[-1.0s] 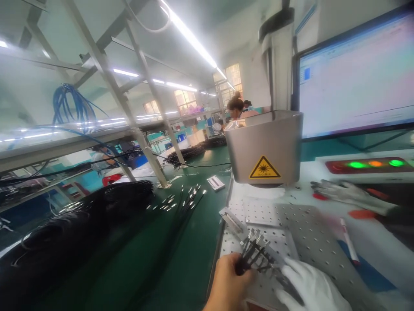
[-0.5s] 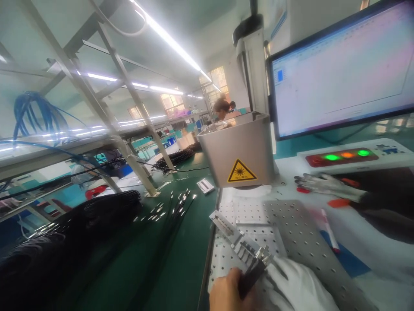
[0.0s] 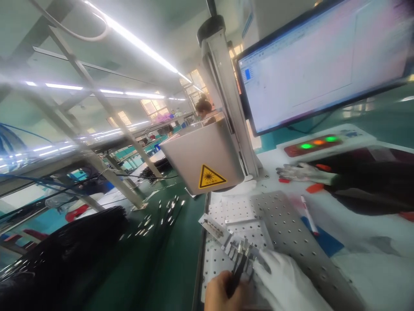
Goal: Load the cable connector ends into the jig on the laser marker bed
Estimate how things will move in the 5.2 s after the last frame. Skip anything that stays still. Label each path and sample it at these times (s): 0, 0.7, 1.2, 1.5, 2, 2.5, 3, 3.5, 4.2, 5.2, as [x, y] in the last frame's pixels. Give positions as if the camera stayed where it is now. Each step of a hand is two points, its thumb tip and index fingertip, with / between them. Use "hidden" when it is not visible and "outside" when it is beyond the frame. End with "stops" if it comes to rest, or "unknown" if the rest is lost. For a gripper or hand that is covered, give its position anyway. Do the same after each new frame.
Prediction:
bunch of black cables with metal connectors: [240, 263] [232, 262] [231, 259] [235, 262] [239, 263] [239, 261] [241, 261] stops
left hand: [246, 281]/[237, 295] [245, 269]/[235, 286] [240, 267]/[230, 279] [236, 277]/[228, 292] [240, 281]/[234, 291] [247, 278]/[239, 286] [244, 271]/[242, 277] [246, 266]/[243, 277] [246, 269]/[241, 283] [248, 283]/[240, 280]
right hand: [269, 277]/[257, 261] [267, 276]/[258, 265] [266, 274]/[257, 265] [268, 276]/[257, 265] [267, 274]/[255, 266] [253, 272]/[249, 253] [266, 271]/[255, 259] [260, 265]/[257, 260] [262, 269]/[256, 261] [264, 268]/[254, 261]

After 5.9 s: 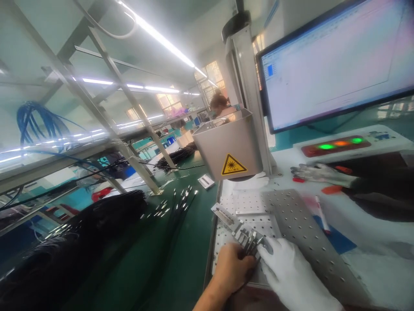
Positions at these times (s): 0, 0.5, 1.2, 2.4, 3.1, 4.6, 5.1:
bunch of black cables with metal connectors: [250, 248] [242, 243] [247, 249] [247, 246] [243, 244] [243, 244] [239, 242]
left hand: [249, 261]/[243, 265] [243, 244]/[238, 251] [242, 260]/[245, 263] [244, 252]/[244, 260] [237, 244]/[238, 257] [242, 250]/[242, 259] [240, 251]/[236, 258]
right hand: [270, 257]/[259, 248] [265, 259]/[258, 250] [268, 260]/[259, 248] [266, 259]/[256, 247] [264, 261]/[253, 245] [261, 253]/[253, 241] [261, 252]/[250, 242]

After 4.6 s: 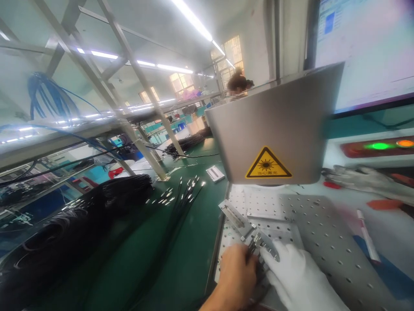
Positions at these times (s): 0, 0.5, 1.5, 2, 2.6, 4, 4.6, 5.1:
bunch of black cables with metal connectors: [253, 251] [250, 250] [250, 246] [248, 244] [248, 249] [249, 246] [252, 253] [266, 264]
left hand: [251, 257]/[251, 268] [249, 259]/[245, 268] [241, 249]/[233, 260] [245, 252]/[237, 262] [246, 257]/[241, 263] [240, 256]/[247, 257] [247, 252]/[253, 255] [270, 276]/[274, 266]
right hand: [275, 266]/[266, 250] [275, 264]/[261, 248] [271, 264]/[261, 248] [268, 255]/[257, 246] [269, 259]/[256, 246] [263, 254]/[254, 240] [268, 253]/[251, 239] [281, 243]/[261, 231]

